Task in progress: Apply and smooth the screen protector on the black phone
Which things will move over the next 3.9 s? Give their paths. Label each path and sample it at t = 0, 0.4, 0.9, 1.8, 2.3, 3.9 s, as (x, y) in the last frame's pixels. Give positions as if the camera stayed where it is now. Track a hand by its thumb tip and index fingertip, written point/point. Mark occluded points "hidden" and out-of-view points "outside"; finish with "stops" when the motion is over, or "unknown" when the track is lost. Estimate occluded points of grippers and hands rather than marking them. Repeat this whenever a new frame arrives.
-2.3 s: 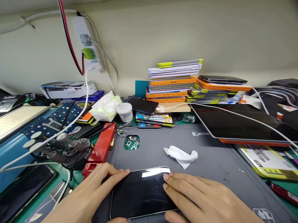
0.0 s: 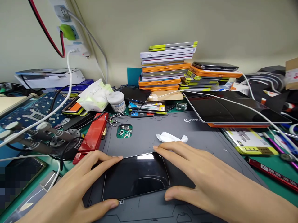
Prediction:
right hand: (167, 194)/(155, 150) (164, 190)/(155, 154) (164, 190)/(155, 156) (183, 159)/(159, 155) (177, 161)/(163, 165) unknown

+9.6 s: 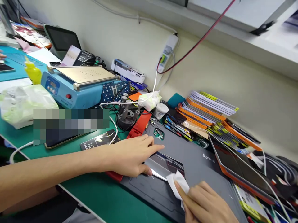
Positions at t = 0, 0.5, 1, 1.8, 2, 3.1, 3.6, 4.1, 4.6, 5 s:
crumpled white cleaning wipe: (178, 185) (167, 162) (163, 154) (160, 152) (160, 151) (154, 160) (152, 168) (168, 164) (148, 158) (164, 159)
left hand: (152, 173)/(164, 146) (153, 176)/(165, 145) (151, 175)/(164, 145) (150, 176)/(166, 142) (149, 175)/(166, 142) (149, 143)/(163, 133) (150, 142)/(162, 135) (159, 141)/(163, 137) (159, 142)/(163, 140) (159, 142)/(163, 141)
right hand: (186, 194)/(173, 183) (175, 170)/(168, 169) (168, 164)/(165, 169) unknown

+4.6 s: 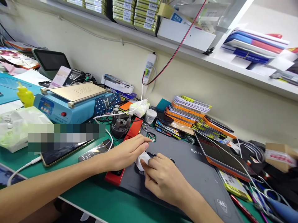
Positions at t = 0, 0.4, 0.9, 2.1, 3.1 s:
crumpled white cleaning wipe: (142, 160) (157, 159) (159, 156) (183, 155) (183, 155)
left hand: (149, 143)/(153, 141) (149, 143)/(153, 142) (150, 144)/(153, 143) (140, 172)/(152, 167) (145, 161)/(154, 164)
right hand: (147, 171)/(142, 171) (162, 165)/(156, 166) (161, 159)/(158, 164) (179, 165)/(175, 158) unknown

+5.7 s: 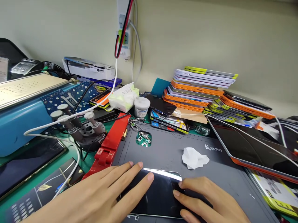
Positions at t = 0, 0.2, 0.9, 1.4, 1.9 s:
left hand: (132, 205)/(150, 178) (132, 203)/(148, 171) (124, 215)/(143, 169) (130, 214)/(141, 175) (126, 203)/(140, 172)

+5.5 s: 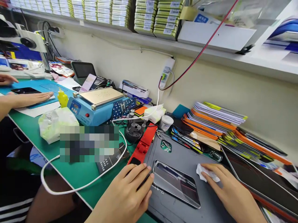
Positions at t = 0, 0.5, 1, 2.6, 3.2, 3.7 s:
crumpled white cleaning wipe: (206, 173) (203, 179) (198, 186) (174, 164) (167, 167) (169, 179)

